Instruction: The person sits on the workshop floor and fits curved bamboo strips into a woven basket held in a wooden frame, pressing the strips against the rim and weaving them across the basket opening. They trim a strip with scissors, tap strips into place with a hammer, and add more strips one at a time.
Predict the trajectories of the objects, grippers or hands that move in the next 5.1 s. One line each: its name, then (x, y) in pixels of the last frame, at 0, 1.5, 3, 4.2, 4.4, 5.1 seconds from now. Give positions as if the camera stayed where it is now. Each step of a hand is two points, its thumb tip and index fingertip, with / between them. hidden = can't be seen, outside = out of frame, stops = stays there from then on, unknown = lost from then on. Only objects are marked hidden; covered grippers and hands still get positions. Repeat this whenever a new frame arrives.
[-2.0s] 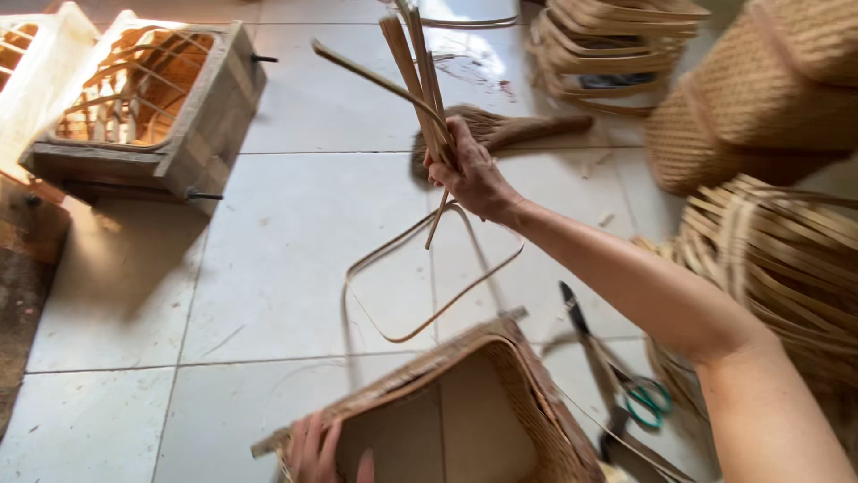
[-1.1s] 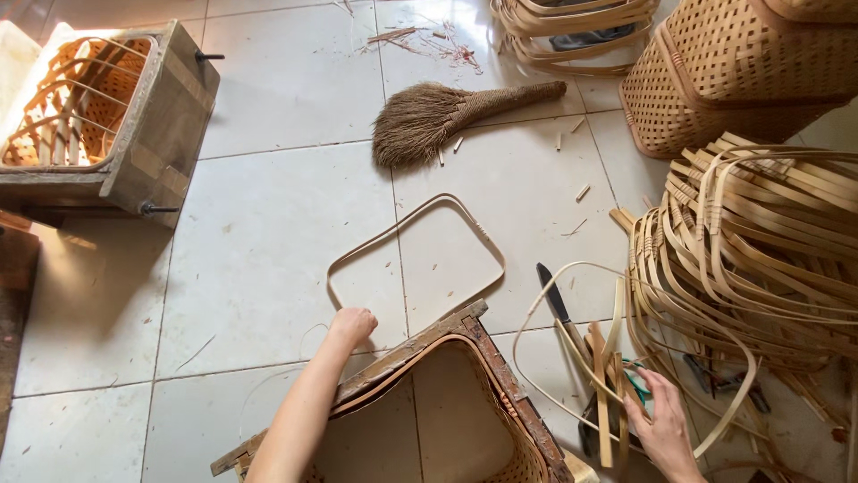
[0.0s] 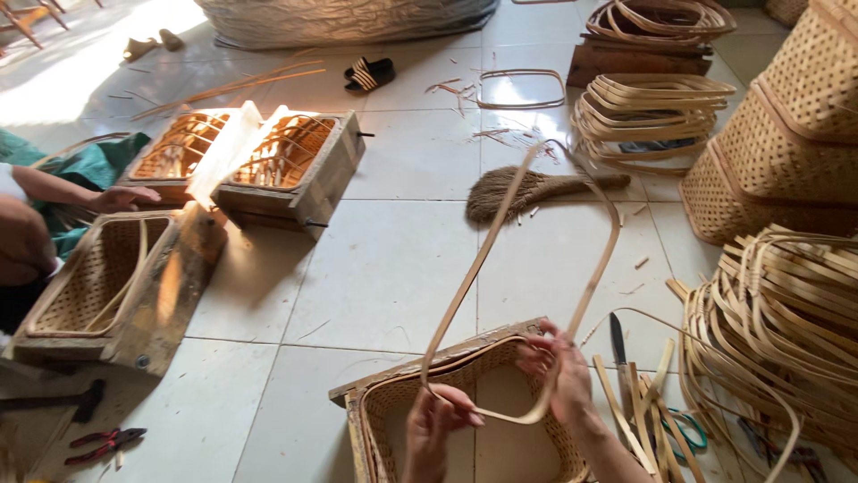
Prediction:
thin rectangular bamboo hoop: (520, 284) (482, 448) (466, 454) (453, 464) (451, 466) (466, 474)
left hand: (439, 397)/(461, 395) outside (436, 424)/(435, 411) (431, 418)/(435, 429) (428, 416)/(432, 434) outside
right hand: (568, 340)/(543, 328) (489, 366)/(492, 364) (540, 420)/(525, 388) (479, 395)/(464, 402) (485, 372)/(467, 376) outside

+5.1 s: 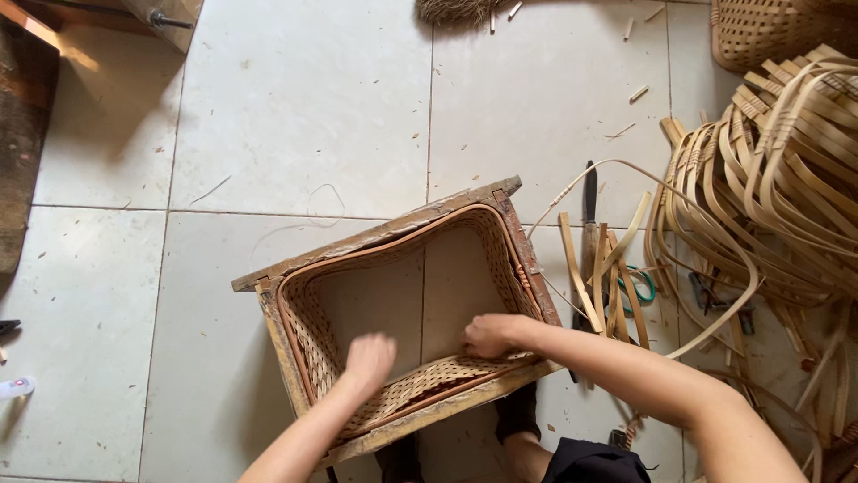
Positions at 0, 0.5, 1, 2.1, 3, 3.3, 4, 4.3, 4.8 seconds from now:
thin rectangular bamboo hoop: (416, 322) (413, 320) (410, 317) (396, 314) hidden hidden hidden hidden hidden
wide pale bamboo hoop: (641, 262) (641, 262) (641, 262) (642, 261) (762, 233) (798, 225) (468, 287) (451, 296) (432, 293)
left hand: (379, 345)/(378, 351) (375, 375)/(372, 373) (395, 370)/(401, 378) (427, 371)/(430, 370) (407, 380)/(415, 364) (375, 407)/(379, 388) (377, 414)/(373, 391) (372, 406)/(369, 395) (395, 433)/(365, 397)
right hand: (462, 347)/(468, 350) (449, 359)/(438, 353) (449, 356)/(438, 344) (558, 253)/(554, 244) (728, 289)/(731, 283) (797, 287)/(798, 278) (486, 388)/(440, 375) (459, 395)/(421, 381) (442, 401)/(413, 384)

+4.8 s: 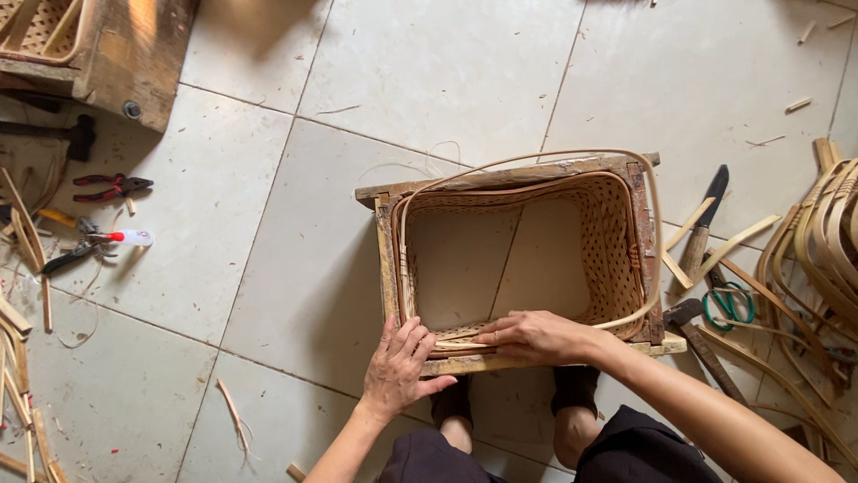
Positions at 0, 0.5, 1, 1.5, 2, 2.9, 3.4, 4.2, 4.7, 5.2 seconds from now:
wide pale bamboo hoop: (530, 251) (527, 250) (539, 256) (530, 253) (520, 251) (498, 256) (498, 253) (494, 252) (501, 251) (503, 252)
left hand: (450, 374)/(430, 334) (445, 378)/(430, 345) (448, 376)/(432, 348) (450, 377)/(432, 345) (444, 377)/(426, 344) (441, 381)/(422, 351) (441, 373)/(421, 343) stops
right hand: (503, 358)/(477, 336) (474, 338)/(459, 330) (403, 263)/(412, 261) (458, 361)/(449, 352) (509, 309)/(491, 290) (630, 211)/(626, 212) (624, 218)/(637, 215) (619, 337)/(600, 315) (552, 351)/(546, 326) (565, 363)/(559, 311)

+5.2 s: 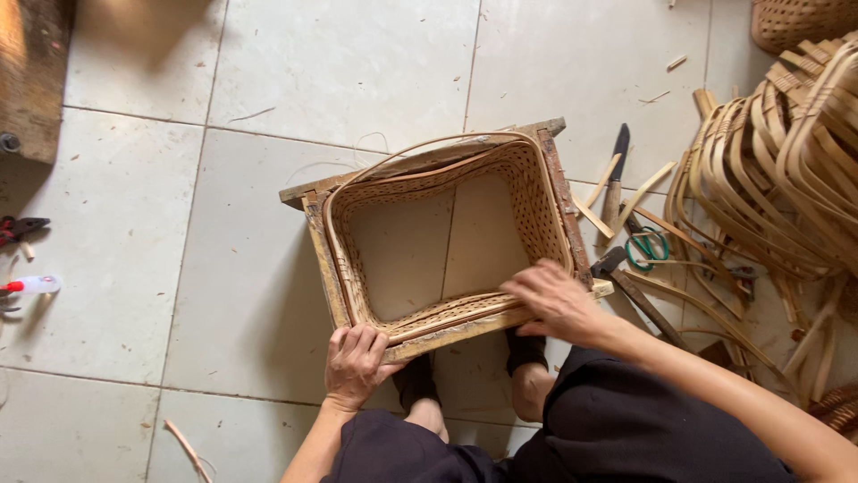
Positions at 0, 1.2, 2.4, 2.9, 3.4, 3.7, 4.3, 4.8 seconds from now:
wide pale bamboo hoop: (445, 235) (439, 227) (442, 248) (448, 254) (442, 246) stops
left hand: (406, 359)/(381, 335) (409, 334)/(383, 315) (319, 232)/(304, 233) (325, 228)/(301, 229) (379, 195)/(373, 176) (427, 185)/(434, 160) (439, 187)/(450, 176) (439, 183)/(450, 174)
right hand: (518, 328)/(505, 280) (553, 329)/(539, 286) (438, 188)/(440, 184) (449, 206)/(447, 200) (438, 187)/(437, 182) (466, 189)/(447, 170) (570, 158)/(576, 159) (558, 207)/(569, 190)

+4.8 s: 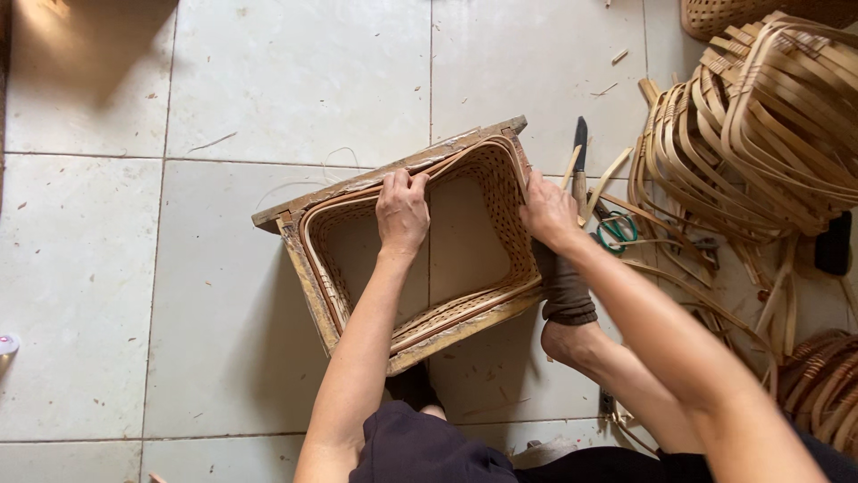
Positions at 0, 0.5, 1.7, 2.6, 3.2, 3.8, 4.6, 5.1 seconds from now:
wide pale bamboo hoop: (418, 248) (419, 246) (413, 254) (422, 249) (424, 262) (441, 272) (446, 272) (434, 274)
wooden frame with woven basket: (416, 248) (416, 248) (416, 248) (420, 251) (428, 253) (438, 254) (438, 250) (429, 245)
left hand: (412, 191)/(422, 181) (414, 189)/(420, 182) (429, 219)/(428, 216) (422, 205)/(419, 200) (424, 217)/(407, 166) (452, 216)/(405, 181) (455, 217)/(410, 185) (446, 220)/(405, 194)
right hand: (529, 202)/(537, 185) (533, 198)/(532, 193) (515, 185)/(519, 187) (600, 228)/(595, 207) (515, 322)/(515, 296) (433, 366)/(441, 352) (443, 352)/(449, 346) (436, 356)/(437, 351)

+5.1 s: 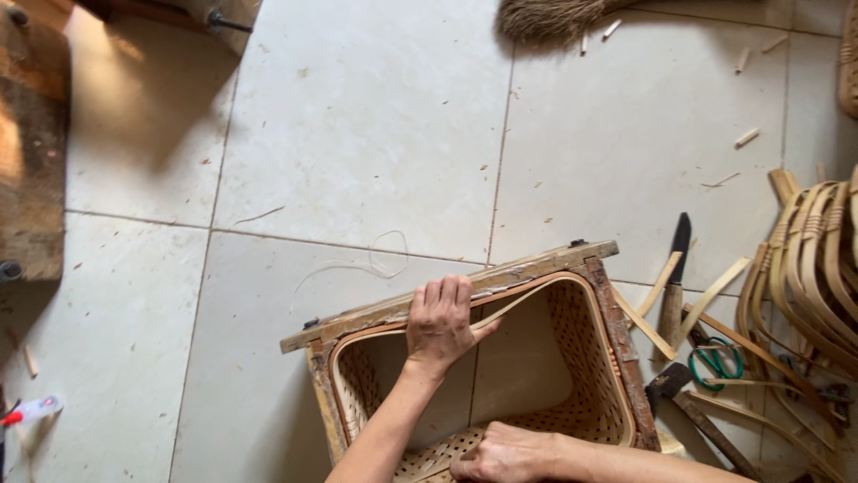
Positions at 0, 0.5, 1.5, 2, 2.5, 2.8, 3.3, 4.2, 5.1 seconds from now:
wide pale bamboo hoop: (480, 386) (476, 382) (483, 378) (505, 374) (503, 363) (481, 368) (492, 367) (467, 361) (380, 299)
wooden frame with woven basket: (479, 382) (479, 378) (482, 408) (482, 408) (482, 408) (482, 408) (482, 408) (482, 408) (432, 344)
left hand: (501, 320)/(457, 285) (507, 315)/(459, 280) (338, 344)/(322, 345) (359, 335)/(335, 347) (396, 475)/(390, 473) outside/(512, 434) (513, 473)/(529, 436) (484, 472)/(511, 430) (467, 402)/(467, 378)
right hand: (471, 482)/(472, 473) outside/(496, 474) (463, 315)/(459, 300) (475, 318)/(476, 308) (502, 450)/(499, 436) (541, 388)/(539, 374) (346, 406)/(370, 390) (389, 404)/(392, 392) (640, 404)/(639, 399)

